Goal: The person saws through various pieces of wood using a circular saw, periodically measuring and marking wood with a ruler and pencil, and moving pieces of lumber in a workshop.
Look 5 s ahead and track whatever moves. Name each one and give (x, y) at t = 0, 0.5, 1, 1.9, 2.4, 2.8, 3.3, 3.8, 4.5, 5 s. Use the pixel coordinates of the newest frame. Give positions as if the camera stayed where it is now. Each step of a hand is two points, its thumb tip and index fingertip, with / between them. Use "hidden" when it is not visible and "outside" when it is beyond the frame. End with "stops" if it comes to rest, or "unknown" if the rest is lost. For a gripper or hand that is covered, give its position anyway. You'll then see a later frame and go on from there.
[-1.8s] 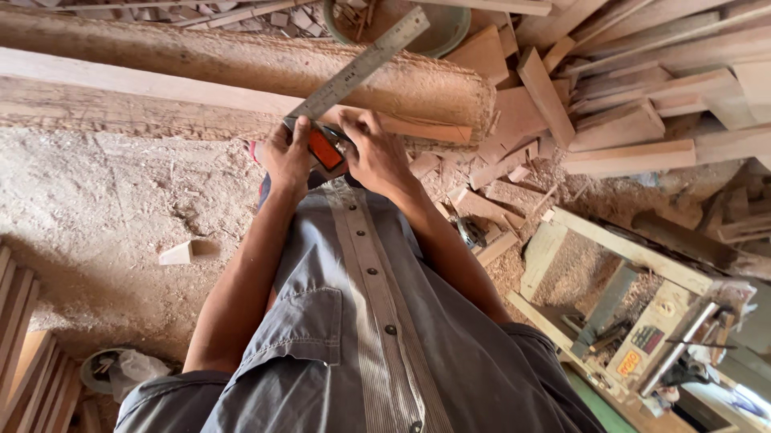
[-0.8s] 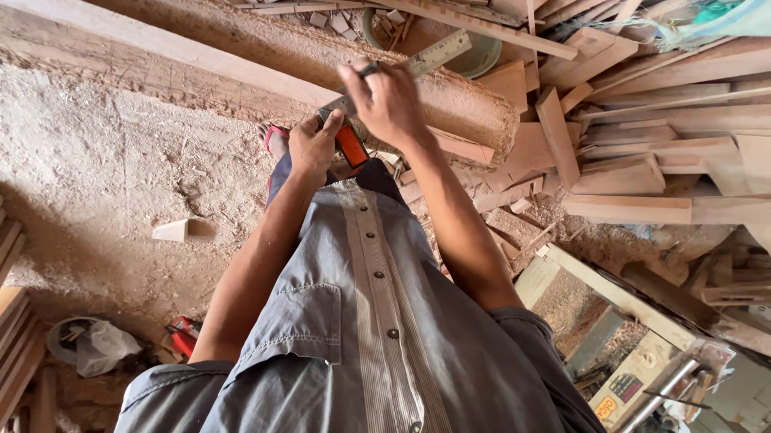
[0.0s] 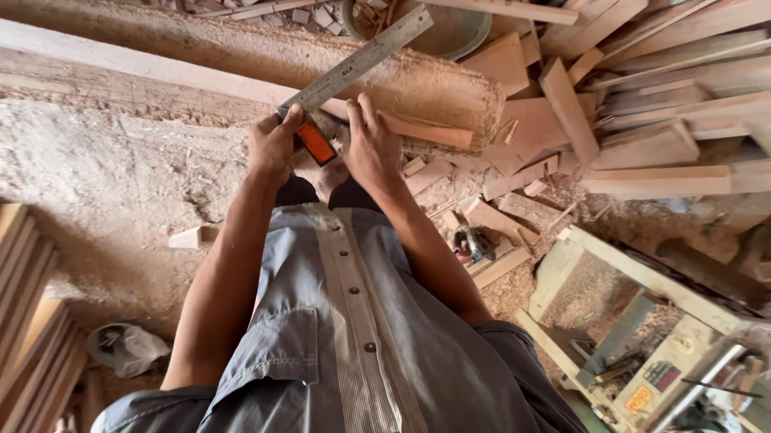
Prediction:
steel try square with orange handle: (337, 79) (208, 66) (55, 4) outside outside outside outside outside outside (9, 36)
dark pencil: (307, 116) (304, 149) (148, 90) (113, 68) (109, 67) (125, 56) (119, 72) (153, 79) (168, 75) (183, 77)
long pale wooden strip: (217, 82) (217, 82) (217, 82) (217, 82) (217, 82) (217, 82) (217, 82) (217, 82) (198, 79) (199, 78)
left hand: (297, 107)/(302, 114) (224, 159)/(204, 150) (98, 94)/(88, 70) (85, 86)/(70, 49) (79, 83)/(69, 52) (95, 77)/(83, 54) (96, 74)/(91, 60) (90, 78)/(85, 61) outside (4, 107)/outside
right hand: (344, 126)/(354, 103) (290, 141)/(297, 149) (126, 90)/(127, 103) (89, 65)/(94, 85) (86, 61)/(88, 79) (94, 57)/(109, 67) (74, 48)/(100, 60) (136, 70)/(145, 77) (179, 84)/(174, 59) (175, 85)/(186, 61)

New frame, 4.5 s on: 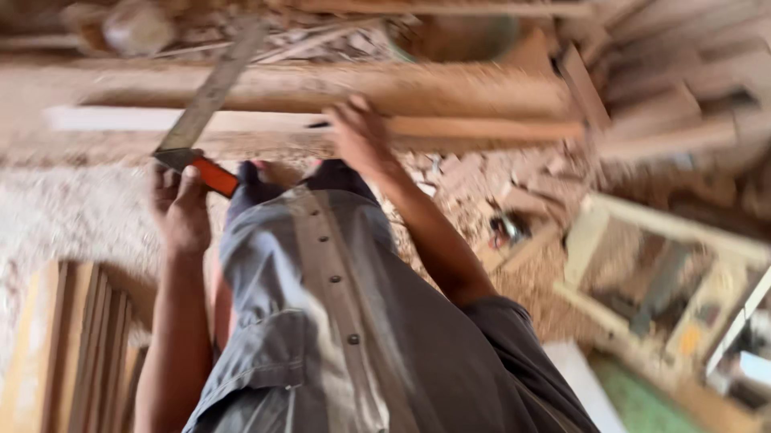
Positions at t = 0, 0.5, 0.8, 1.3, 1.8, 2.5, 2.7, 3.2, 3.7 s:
steel try square with orange handle: (199, 114) (139, 131) (55, 131) outside outside outside outside outside outside
dark pencil: (320, 125) (336, 125) (334, 122) (210, 117) (217, 115) (144, 81) (90, 80) (71, 74) (97, 87)
long pale wooden strip: (316, 123) (330, 120) (334, 119) (331, 117) (340, 117) (346, 120) stops
left hand: (193, 170)/(180, 153) (186, 176)/(175, 168) (168, 165)/(164, 158) (113, 133)/(131, 135) (103, 128)/(120, 129) (109, 123)/(122, 122) (107, 124)/(126, 125) (112, 123)/(127, 129) (120, 123)/(133, 132)
right hand: (328, 131)/(327, 110) (330, 132)/(338, 111) (330, 136)/(335, 113) (221, 123)/(206, 103) (230, 121)/(216, 104) (111, 94)/(138, 112) (64, 87)/(83, 95) (53, 81)/(76, 88) (72, 89)/(99, 103)

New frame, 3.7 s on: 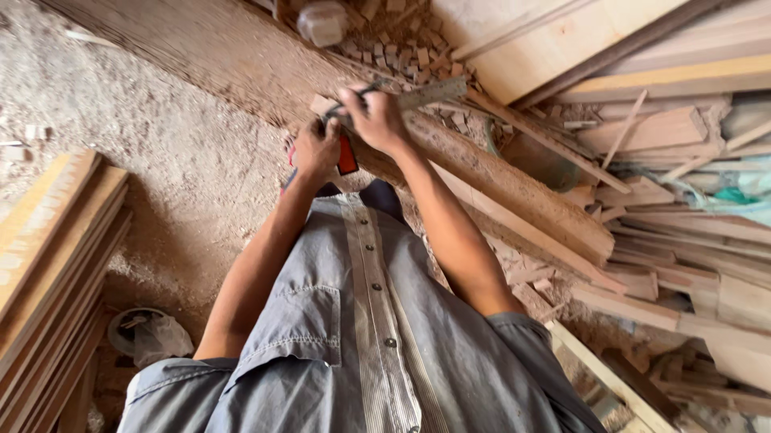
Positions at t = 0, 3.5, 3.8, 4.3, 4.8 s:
steel try square with orange handle: (361, 112) (647, 315) (647, 315) hidden hidden
long pale wooden strip: (464, 192) (464, 192) (464, 192) (462, 203) (465, 222)
long wooden strip with mitred end: (542, 136) (542, 136) (542, 136) (542, 136) (564, 140)
left hand: (335, 120)/(329, 126) (512, 275)/(504, 267) (553, 269)/(545, 261) (550, 223)/(551, 215) (569, 205)/(564, 208)
right hand: (344, 92)/(343, 104) outside outside (668, 331)/(662, 317) (561, 154)/(560, 149)

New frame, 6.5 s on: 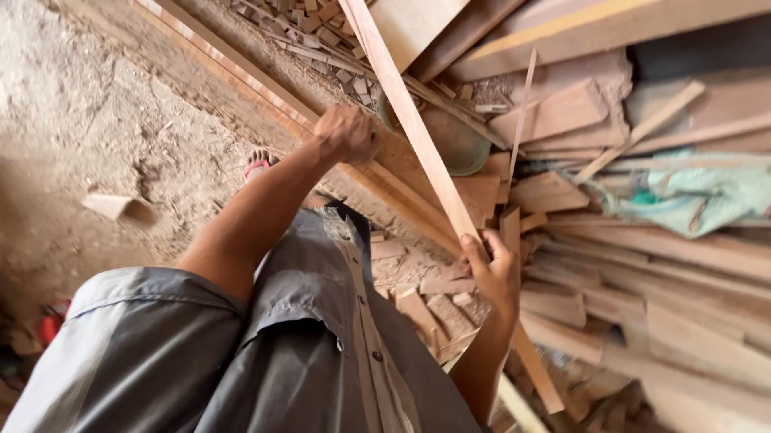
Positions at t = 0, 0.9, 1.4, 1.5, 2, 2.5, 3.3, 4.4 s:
long pale wooden strip: (325, 135) (322, 141) (328, 166) (316, 170) (283, 164) (243, 146) (240, 133) (251, 128)
long wooden strip with mitred end: (440, 180) (438, 246) (496, 343) (495, 335) (483, 318) (485, 245) (332, 146) (295, 128)
left hand: (377, 129)/(355, 142) (383, 136)/(368, 137) (358, 191)/(351, 167) (331, 184)/(352, 169) (308, 198)/(334, 184) (314, 193)/(336, 179) (316, 184)/(338, 173) (334, 188)/(353, 175)
right hand: (466, 239)/(467, 240) (442, 299)/(456, 299) (477, 368)/(487, 369) (473, 369)/(480, 369) (458, 357)/(465, 358) (453, 331)/(460, 329) (354, 186)/(374, 175) (352, 195)/(372, 178)

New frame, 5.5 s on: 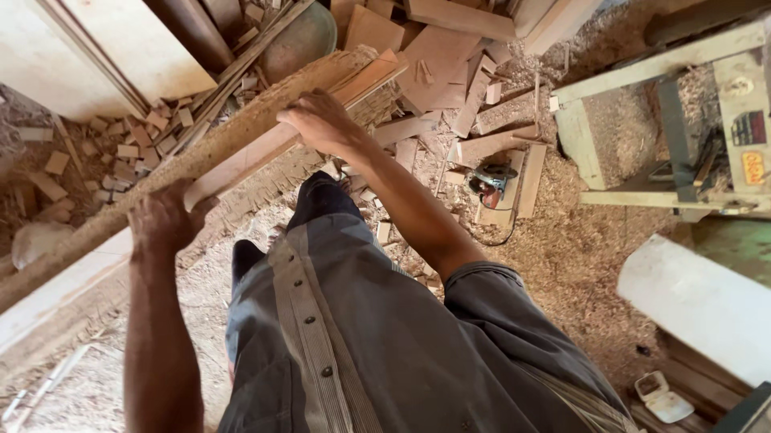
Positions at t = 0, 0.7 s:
left hand: (216, 199)/(191, 183) (231, 189)/(209, 172)
right hand: (296, 132)/(287, 121) (321, 109)/(304, 115)

